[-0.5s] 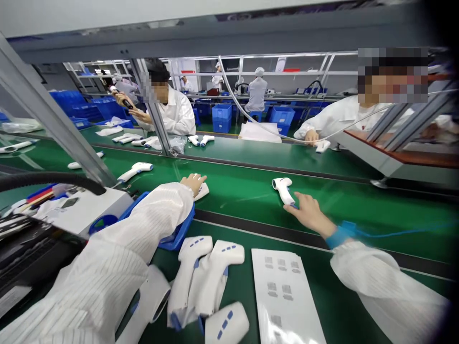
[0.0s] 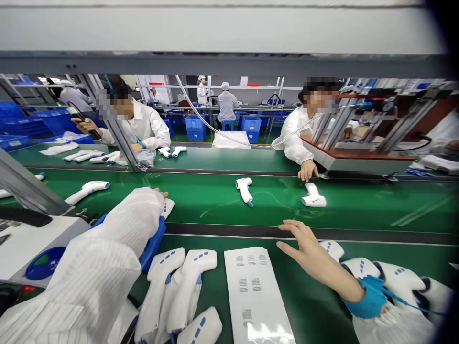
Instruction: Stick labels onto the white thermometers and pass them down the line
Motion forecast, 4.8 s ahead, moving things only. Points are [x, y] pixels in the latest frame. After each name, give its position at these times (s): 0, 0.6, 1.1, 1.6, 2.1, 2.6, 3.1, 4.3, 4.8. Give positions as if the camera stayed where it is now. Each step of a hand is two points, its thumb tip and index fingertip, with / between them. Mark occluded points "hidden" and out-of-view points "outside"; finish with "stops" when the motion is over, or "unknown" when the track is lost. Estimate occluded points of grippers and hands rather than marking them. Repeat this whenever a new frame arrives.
white infrared thermometer: [166, 206] [234, 204] outside outside outside outside outside outside outside
left hand: [177, 196]/[176, 190] [211, 211]/[210, 196] outside/[228, 308] unknown
right hand: [279, 242]/[277, 233] [291, 259]/[276, 242] [267, 295]/[261, 288] [255, 276]/[253, 280] outside [260, 322]/[263, 332] [260, 320]/[262, 329] [253, 314]/[254, 325] outside/[259, 327]

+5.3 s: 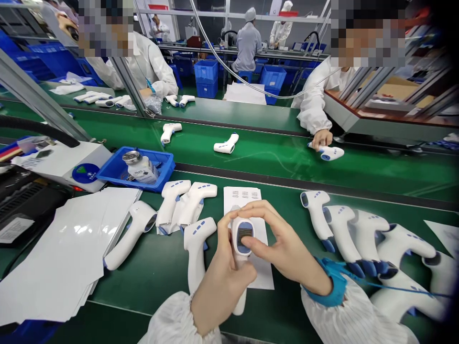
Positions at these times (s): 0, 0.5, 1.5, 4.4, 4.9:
white infrared thermometer: [243, 245] [247, 239] [187, 138] stops
white infrared thermometer: [227, 145] [227, 145] [199, 145] hidden hidden
white infrared thermometer: [330, 153] [330, 153] [330, 153] hidden [297, 232]
left hand: [250, 262]/[239, 214] [251, 256]/[236, 208] [215, 196]/[219, 190] unknown
right hand: [244, 236]/[238, 219] [252, 210]/[247, 210] [201, 142]/[202, 137] unknown

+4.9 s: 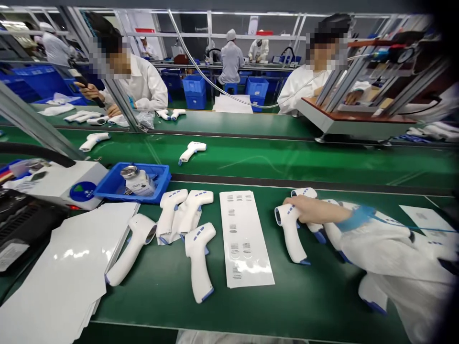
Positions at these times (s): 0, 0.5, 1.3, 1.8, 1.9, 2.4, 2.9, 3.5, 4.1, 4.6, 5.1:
white infrared thermometer: hidden [148, 289] [233, 246] [232, 245] [234, 245] [231, 243] [238, 243] stops
white infrared thermometer: [290, 227] [283, 220] stops
right hand: [307, 215]/[288, 212] [251, 241]/[245, 241] [247, 240]/[244, 244] [248, 241]/[244, 244] [248, 240]/[244, 243] [245, 240]/[245, 245] [249, 240]/[249, 246] [244, 225]/[244, 229] [241, 223]/[241, 227] [241, 223]/[241, 226] [243, 230]/[245, 230]

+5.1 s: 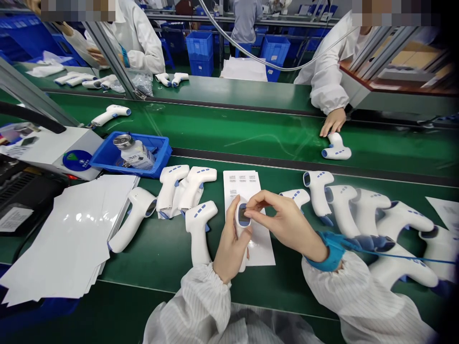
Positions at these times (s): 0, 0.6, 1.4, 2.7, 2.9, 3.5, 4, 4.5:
white infrared thermometer: [243, 222] [244, 221] hidden [242, 219] [242, 220] [243, 210] [240, 211] [252, 233]
left hand: [250, 223]/[238, 197] [249, 236]/[238, 197] unknown
right hand: [248, 212]/[249, 211] [245, 212]/[245, 211] [246, 212]/[246, 211] [248, 208]/[249, 208] [248, 206]/[248, 205] [253, 207]/[255, 209] [252, 228]/[258, 212] [250, 223]/[251, 203]

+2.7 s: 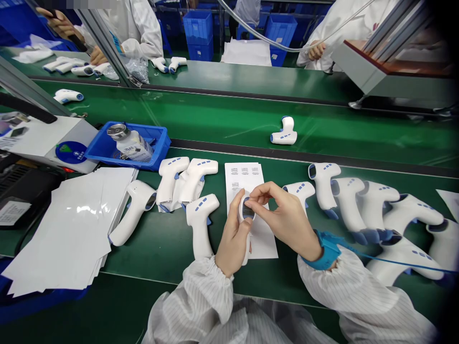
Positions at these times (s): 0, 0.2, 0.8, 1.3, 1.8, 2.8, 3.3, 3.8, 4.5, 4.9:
white infrared thermometer: [247, 215] [246, 216] [249, 207] [247, 209] [263, 237] [237, 166] [243, 97] stops
white infrared thermometer: [285, 133] [285, 133] [285, 133] [285, 133] [285, 133] [285, 133] [211, 127] [210, 203] [221, 235] [223, 236]
left hand: [248, 214]/[241, 191] [247, 215]/[242, 191] [245, 204]/[245, 192] [245, 211]/[244, 194] [263, 228]/[249, 189] [241, 200]/[219, 176] [228, 215]/[235, 211] [228, 198]/[197, 184] [234, 224]/[217, 200] [236, 225]/[220, 199]
right hand: [250, 201]/[253, 201] [251, 200]/[251, 199] [257, 201]/[259, 204] [256, 223]/[263, 206] [254, 219]/[256, 198] [243, 184]/[243, 177] [218, 124]/[216, 117] [227, 226]/[219, 206] [245, 238]/[239, 240] [241, 236]/[239, 240]

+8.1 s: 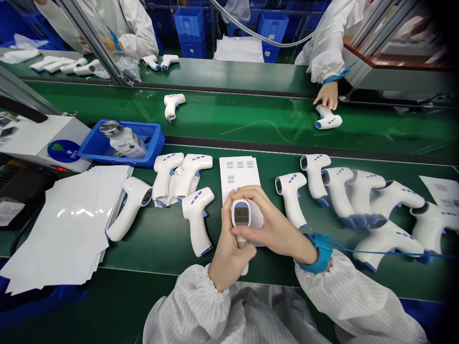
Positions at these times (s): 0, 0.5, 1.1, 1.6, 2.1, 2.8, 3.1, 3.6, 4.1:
white infrared thermometer: [244, 220] [238, 155] [197, 104] stops
white infrared thermometer: [197, 215] [198, 209] [211, 231] [213, 204] [218, 204] [242, 222] stops
left hand: [257, 236]/[230, 191] [208, 217]/[185, 190] [224, 229]/[195, 197] [224, 202]/[204, 179] [228, 202]/[211, 178] [249, 220]/[232, 191] [248, 228]/[234, 194] [248, 230]/[233, 193] [243, 219]/[232, 195]
right hand: [235, 224]/[232, 198] [241, 169]/[241, 158] [214, 205]/[202, 189] [237, 208]/[232, 209] [234, 206]/[231, 210] [250, 219]/[250, 222] [245, 208]/[248, 213] stops

